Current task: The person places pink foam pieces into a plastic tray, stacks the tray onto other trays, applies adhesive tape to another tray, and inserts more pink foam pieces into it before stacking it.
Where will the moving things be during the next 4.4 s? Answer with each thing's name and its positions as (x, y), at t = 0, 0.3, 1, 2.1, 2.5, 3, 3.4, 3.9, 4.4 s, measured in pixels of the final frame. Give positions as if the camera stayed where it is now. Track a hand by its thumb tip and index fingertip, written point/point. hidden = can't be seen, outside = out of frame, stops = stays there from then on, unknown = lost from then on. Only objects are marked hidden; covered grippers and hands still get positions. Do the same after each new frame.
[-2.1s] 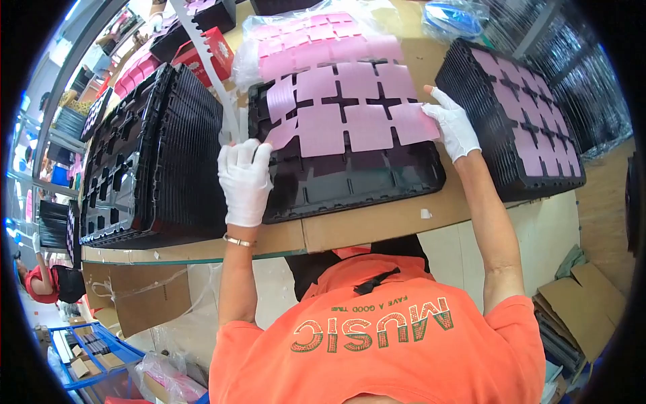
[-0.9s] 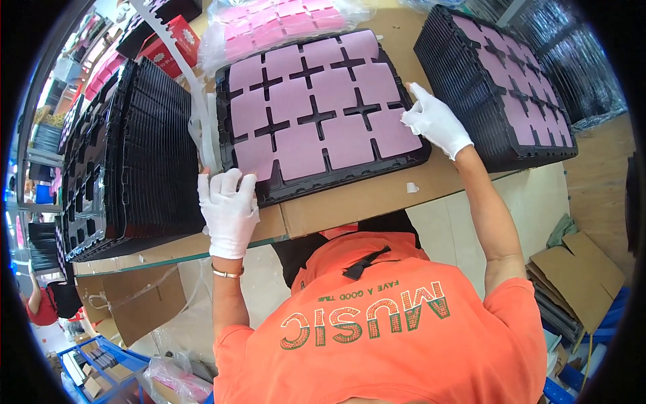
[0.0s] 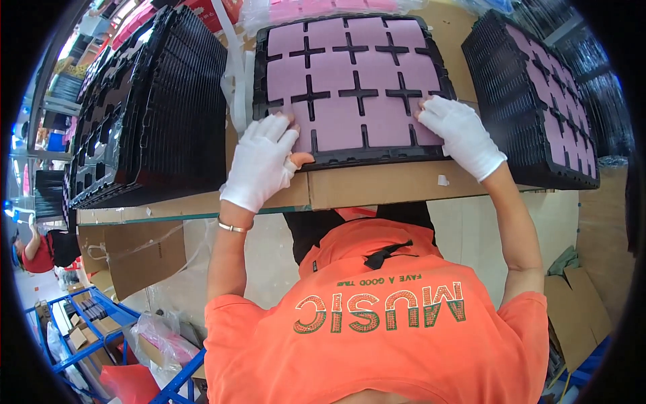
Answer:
left hand: (306, 156)/(293, 134) (289, 165)/(275, 148) (269, 159)/(267, 153) (277, 139)/(289, 126) (268, 165)/(280, 150) (275, 86)/(286, 77) (284, 52)/(290, 47) (273, 61)/(279, 55) (253, 85)/(257, 87)
right hand: (442, 135)/(427, 117) (458, 146)/(444, 130) (452, 145)/(439, 131) (461, 143)/(445, 119) (456, 153)/(442, 140) (445, 76)/(435, 54) (414, 48)/(402, 33) (418, 51)/(415, 45) (440, 70)/(440, 71)

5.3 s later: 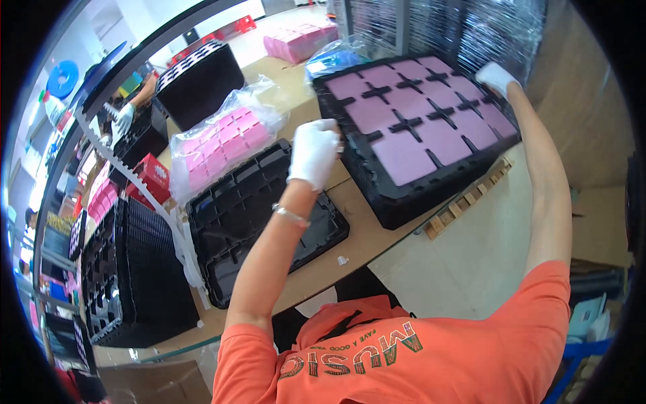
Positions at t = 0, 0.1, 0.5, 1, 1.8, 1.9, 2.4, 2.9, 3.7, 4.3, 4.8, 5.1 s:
pink foam sheet: (422, 111) (419, 112) (416, 116) (412, 112) (407, 109) stops
white notched tape strip: (141, 187) (141, 187) (141, 187) (141, 187) (141, 187) (141, 187) (141, 187) (141, 187) (95, 197) (108, 205) (142, 209) (148, 197)
blue tape reel: hidden hidden hidden hidden hidden hidden hidden hidden (88, 88) (125, 53) hidden hidden
left hand: (330, 134)/(340, 138) (345, 133)/(352, 136) (343, 135)/(341, 133) (350, 145)/(347, 143) (190, 194)/(190, 187) (183, 186)/(183, 178) (194, 181)/(196, 175) (147, 185)/(133, 183) (135, 254)/(139, 249) (150, 264)/(159, 257) (177, 239)/(183, 233) (180, 233)/(180, 228)
right hand: (473, 78)/(481, 85) (473, 85)/(481, 90) (462, 86)/(469, 89) (457, 83)/(464, 87) (301, 212)/(288, 201) (283, 213)/(275, 201) (248, 155)/(245, 152) (239, 146)/(234, 142) (102, 61)/(99, 60) (131, 46)/(125, 31) (176, 225)/(184, 227) (173, 224)/(184, 225)

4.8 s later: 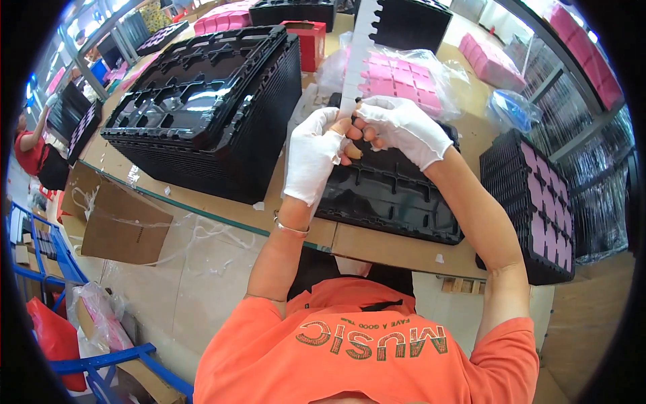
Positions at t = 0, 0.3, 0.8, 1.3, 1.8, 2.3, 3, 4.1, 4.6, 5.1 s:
white notched tape strip: (355, 61) (362, 58) (330, 57) (345, 61) (356, 56) (315, 138) (349, 57) (340, 66) (358, 58) (359, 47)
small white adhesive tab: hidden hidden hidden hidden (346, 88) (339, 172) (336, 186) stops
small white adhesive tab: hidden hidden hidden hidden hidden hidden (344, 74) (440, 141) hidden hidden
left hand: (350, 118)/(354, 118) (348, 115)/(348, 111) (317, 99)/(318, 90) (332, 96)/(336, 95) (342, 98)/(345, 95) (316, 84)/(317, 78) (334, 93)/(342, 103) (334, 72)/(338, 78) (359, 84)/(364, 93) (355, 85)/(352, 81)
right hand: (360, 107)/(355, 114) (358, 103)/(361, 113) (351, 102)/(359, 109) (360, 104)/(366, 101) (346, 84)/(351, 93) (344, 168)/(350, 171) (351, 77)/(354, 82) (435, 139)/(441, 136) (382, 69)/(378, 73) (367, 67)/(370, 73)

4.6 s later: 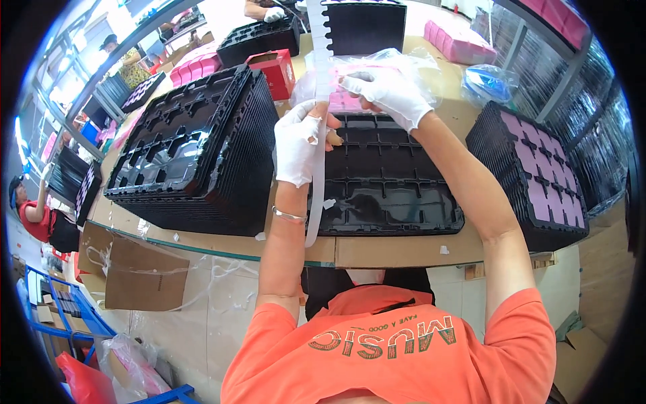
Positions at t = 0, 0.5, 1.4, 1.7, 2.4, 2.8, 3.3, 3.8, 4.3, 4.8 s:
white notched tape strip: (322, 76) (321, 65) (315, 111) (355, 92) stops
small white adhesive tab: hidden (332, 87) (438, 202) stops
left hand: (324, 102)/(332, 109) (322, 104)/(319, 101) (301, 178)/(311, 162) (317, 209)/(325, 200) (323, 200)/(319, 200) (305, 202)/(301, 202) (316, 200)/(310, 202) (327, 190)/(325, 193) (426, 204)/(424, 203) (421, 200)/(417, 197)
right hand: (343, 82)/(343, 86) (329, 84)/(333, 89) (455, 207)/(449, 195) (441, 217)/(431, 202) (458, 216)/(454, 201) (464, 217)/(459, 202) (461, 218)/(458, 204) (464, 218)/(461, 204) (460, 219)/(460, 205) (457, 219)/(457, 206)

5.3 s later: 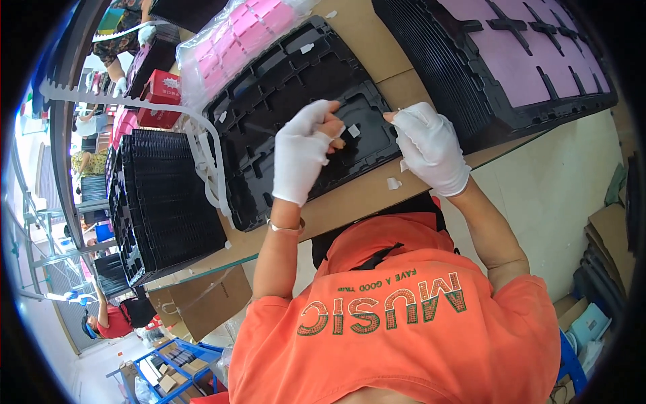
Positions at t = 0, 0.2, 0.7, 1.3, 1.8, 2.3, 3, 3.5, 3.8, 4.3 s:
left hand: (335, 124)/(336, 116) (343, 129)/(346, 117) (353, 123)/(357, 112) (342, 134)/(346, 129) (303, 54)/(304, 48) (307, 46)/(301, 44) (179, 99)/(187, 94) (131, 107)/(130, 110) (154, 83)/(150, 87) (112, 105)/(112, 100)
right hand: (405, 132)/(391, 118) (404, 133)/(390, 117) (401, 132)/(390, 118) (401, 131)/(390, 119) (405, 133)/(392, 118) (404, 133)/(389, 118) (418, 132)/(405, 117) (423, 117)/(410, 108) (429, 124)/(417, 114) (427, 117)/(416, 107)

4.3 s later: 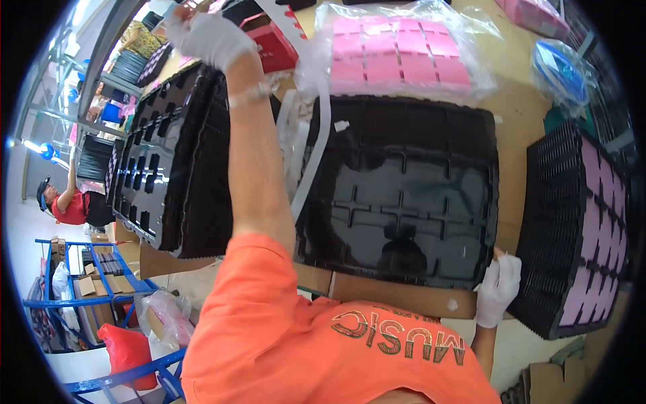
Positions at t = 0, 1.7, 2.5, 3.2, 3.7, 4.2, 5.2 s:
pink foam sheet: (396, 53) (396, 53) (396, 53) (393, 52) (390, 48) (374, 43) (394, 68)
left hand: (194, 9)/(198, 3) (239, 12)/(239, 16) (324, 73)/(326, 74) (332, 67)/(328, 65) (331, 40)/(320, 31) (323, 18)/(312, 14) (313, 66)/(315, 60)
right hand: (495, 264)/(494, 253) (487, 267)/(486, 256) (492, 260)/(492, 249) (491, 259)/(492, 249) (514, 172)/(526, 145) (398, 55)/(409, 21) (471, 71)/(466, 53)

